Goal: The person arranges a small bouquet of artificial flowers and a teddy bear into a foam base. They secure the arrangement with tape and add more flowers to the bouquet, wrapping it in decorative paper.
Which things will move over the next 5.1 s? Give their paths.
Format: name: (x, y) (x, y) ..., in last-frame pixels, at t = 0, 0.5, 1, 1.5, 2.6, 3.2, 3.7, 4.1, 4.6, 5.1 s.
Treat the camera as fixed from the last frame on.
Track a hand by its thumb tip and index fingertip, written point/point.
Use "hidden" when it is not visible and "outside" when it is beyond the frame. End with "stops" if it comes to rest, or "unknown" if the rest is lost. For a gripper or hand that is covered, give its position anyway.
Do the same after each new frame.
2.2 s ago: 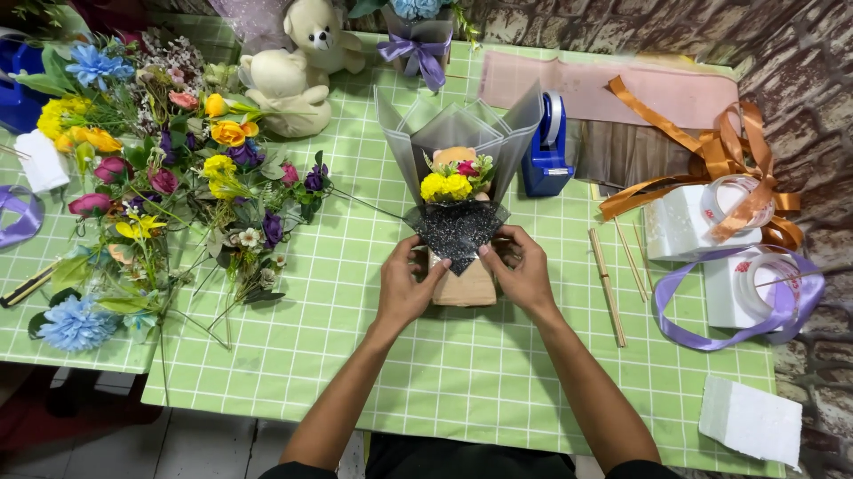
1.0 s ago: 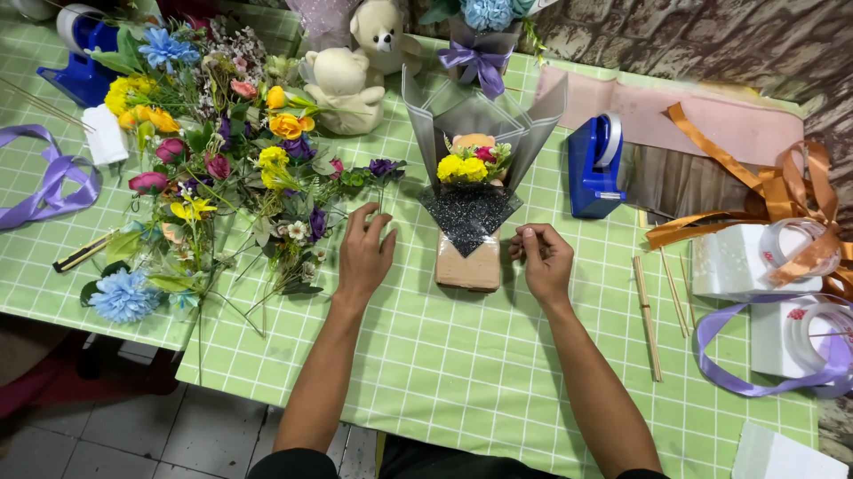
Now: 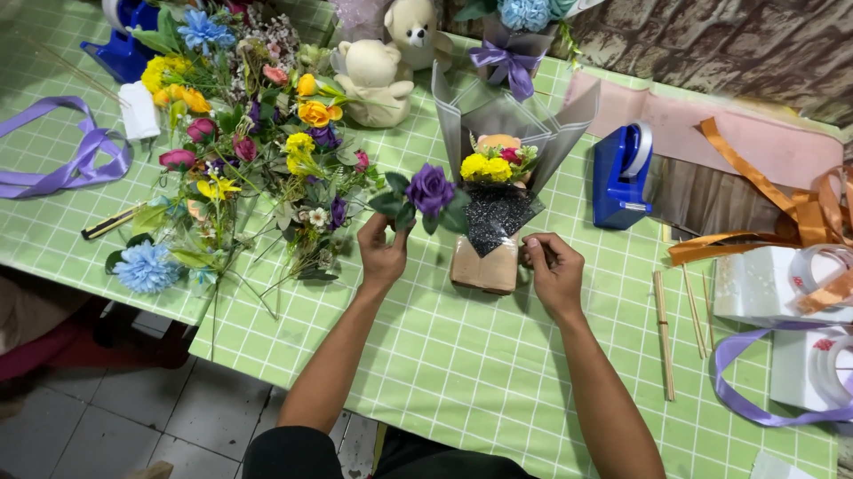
purple rose with long stem: (429, 190) (427, 172) stops
large purple rose with leaves: (324, 136) (324, 136) (324, 136) (324, 136) (324, 136) (324, 136) (324, 136) (266, 149) (267, 126) (339, 160)
violet flower sprig with fern: (337, 212) (337, 212) (337, 212) (337, 212) (337, 212) (337, 212) (337, 212) (337, 212) (337, 212) (319, 182)
left hand: (409, 217)/(411, 216) (319, 179)/(317, 175) (154, 183)/(159, 183) (234, 181)/(210, 164) (236, 134)/(239, 146) (293, 182)/(296, 178) (329, 233)/(311, 200) (246, 151)/(267, 151) (213, 133)/(194, 116) (314, 208)/(309, 202)

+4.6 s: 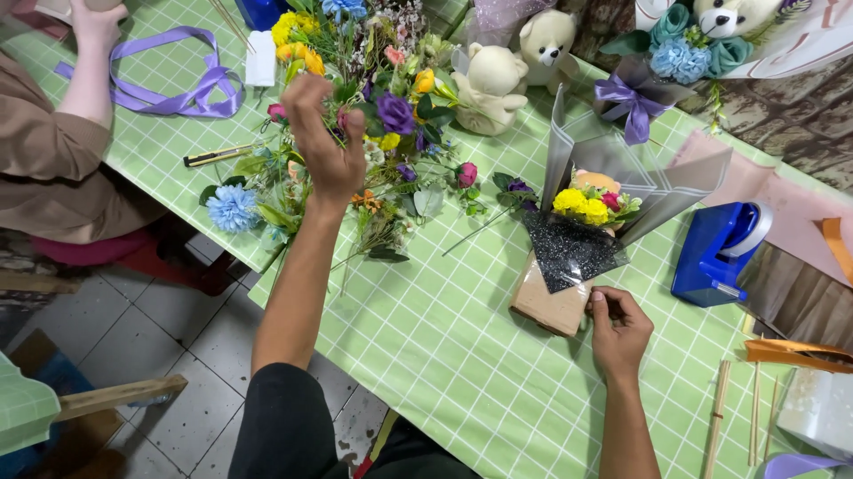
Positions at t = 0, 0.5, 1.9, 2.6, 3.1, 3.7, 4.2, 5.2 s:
wrapped teddy bear bouquet: (581, 226) (581, 226) (581, 226) (581, 226) (581, 226) (602, 234) (594, 236) (622, 251)
large purple rose with leaves: (395, 113) (437, 157) stops
violet flower sprig with fern: (405, 172) (411, 172) (681, 257) (678, 276) (700, 231) (682, 226) (720, 302) (559, 381)
left hand: (352, 111)/(337, 89) (398, 195)/(396, 189) (671, 285)/(675, 289) (676, 296)/(683, 302) (564, 226)/(542, 194) (589, 278)/(556, 217) (564, 305)/(573, 276) (597, 304)/(604, 245)
right hand: (597, 294)/(593, 289) (600, 292)/(592, 287) (626, 315)/(628, 309) (631, 309)/(629, 307) (646, 288)/(645, 291) (626, 287)/(626, 291) (661, 331)/(657, 332) (621, 354)/(626, 361)

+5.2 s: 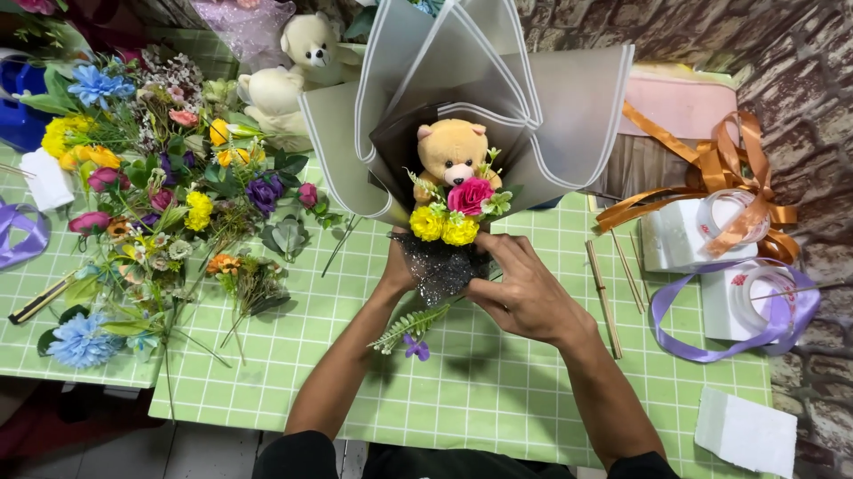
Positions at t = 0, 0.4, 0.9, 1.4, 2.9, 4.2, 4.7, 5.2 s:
wrapped teddy bear bouquet: (450, 197) (460, 191) (467, 213) (473, 217) (470, 193) (496, 176) (497, 171) (512, 173)
violet flower sprig with fern: (416, 341) (427, 327) (443, 354) (464, 341) (576, 229) (601, 183) (517, 193) (462, 160)
left hand: (457, 251)/(440, 199) (439, 297)/(437, 202) (459, 264)/(449, 209) (471, 256)/(455, 207) (472, 231)/(456, 185) (480, 216)/(464, 192) (479, 218)/(467, 197) (485, 224)/(471, 205)
right hand: (466, 289)/(474, 291) (471, 288)/(477, 287) (478, 311)/(483, 310) (504, 299)/(504, 306) (504, 225)/(510, 227) (506, 218)/(495, 227) (500, 187)/(490, 207) (489, 208)/(489, 197)

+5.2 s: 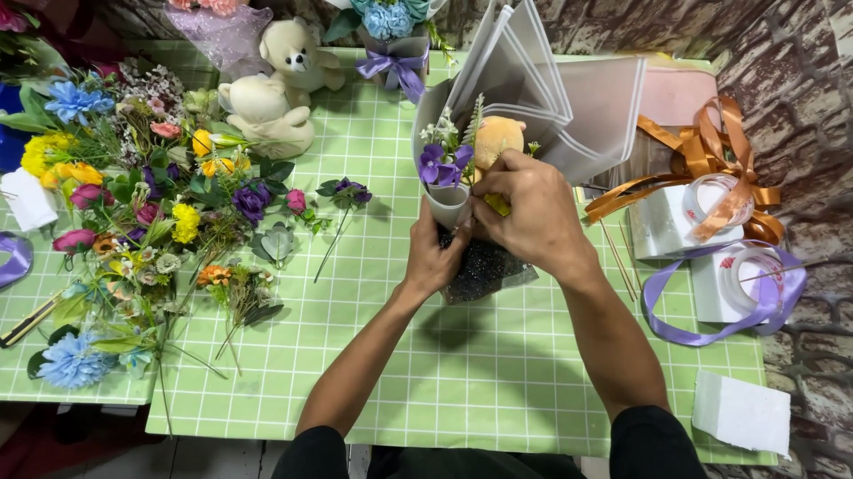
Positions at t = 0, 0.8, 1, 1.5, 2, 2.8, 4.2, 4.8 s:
wrapped teddy bear bouquet: (496, 170) (485, 183) (485, 184) (487, 187) (485, 186) (481, 187) (484, 195) (482, 194)
violet flower sprig with fern: (445, 160) (489, 156) (487, 159) (495, 161) (483, 148) (519, 181) (494, 200) (497, 198)
left hand: (472, 222)/(457, 204) (455, 223)/(454, 217) (456, 225)/(457, 222) (457, 228)/(460, 231) (477, 244)/(450, 203) (475, 240)/(445, 200) (476, 298)/(458, 213) (457, 267)/(444, 222)
right hand: (475, 206)/(474, 195) (460, 185)/(484, 188) (461, 183)/(484, 190) (459, 192)/(495, 187) (467, 193)/(480, 195) (474, 184)/(477, 187) (495, 211)/(503, 213) (489, 209)/(506, 221)

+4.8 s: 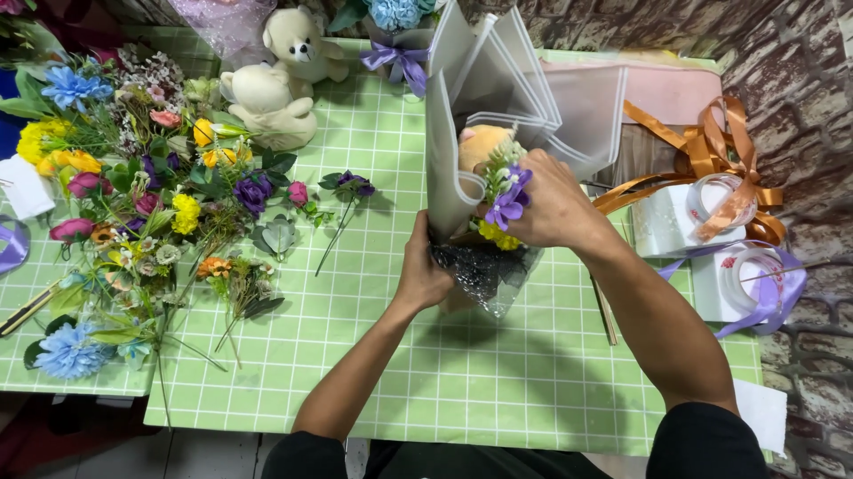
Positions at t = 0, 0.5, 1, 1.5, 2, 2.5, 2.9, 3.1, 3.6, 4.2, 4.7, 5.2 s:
wrapped teddy bear bouquet: (489, 189) (486, 183) (486, 182) (490, 179) (495, 178) (496, 179) (497, 179) (496, 176) (499, 175) (497, 177) (480, 163) (482, 165)
violet flower sprig with fern: (507, 193) (507, 179) (499, 208) (511, 179) (512, 176) (526, 191) (512, 190) (525, 170) (509, 164) (516, 172) (507, 145) (497, 137)
left hand: (462, 261)/(451, 217) (467, 245)/(451, 211) (465, 252)/(454, 215) (471, 250)/(454, 214) (476, 250)/(456, 209) (474, 252)/(458, 213) (466, 257)/(461, 211) (467, 253)/(459, 212) (478, 250)/(462, 214) (473, 250)/(458, 212) (465, 234)/(447, 198) (462, 228)/(445, 199)
right hand: (498, 204)/(516, 216) (492, 189)/(534, 210) (501, 213)/(521, 225) (496, 179)/(505, 189) (496, 189)/(502, 192) (517, 199)/(511, 188) (502, 197)/(503, 180) (496, 208)/(505, 173) (494, 174)/(514, 176) (494, 189)/(494, 185) (478, 180)/(504, 174) (475, 236)/(469, 230)

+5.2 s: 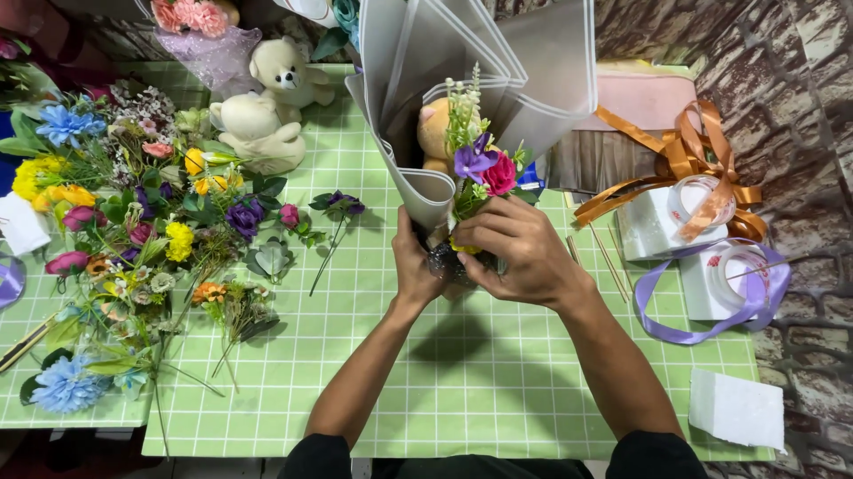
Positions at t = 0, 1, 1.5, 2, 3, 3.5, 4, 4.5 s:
wrapped teddy bear bouquet: (464, 180) (468, 174) (467, 173) (471, 174) (473, 173) (470, 163) stops
violet flower sprig with fern: (472, 154) (489, 157) (492, 157) (496, 161) (497, 162) (487, 155) (493, 161) (484, 159)
left hand: (449, 242)/(431, 215) (457, 228)/(435, 205) (463, 229)/(438, 208) (465, 239)/(438, 210) (458, 249)/(441, 211) (449, 237)/(434, 204) (456, 238)/(437, 206) (451, 227)/(431, 201)
right hand: (457, 250)/(451, 244) (474, 211)/(480, 212) (478, 213)/(479, 210) (483, 212)/(485, 217) (482, 201)/(479, 210) (473, 192)/(484, 207) (482, 206)/(483, 214) (465, 200)/(469, 195)

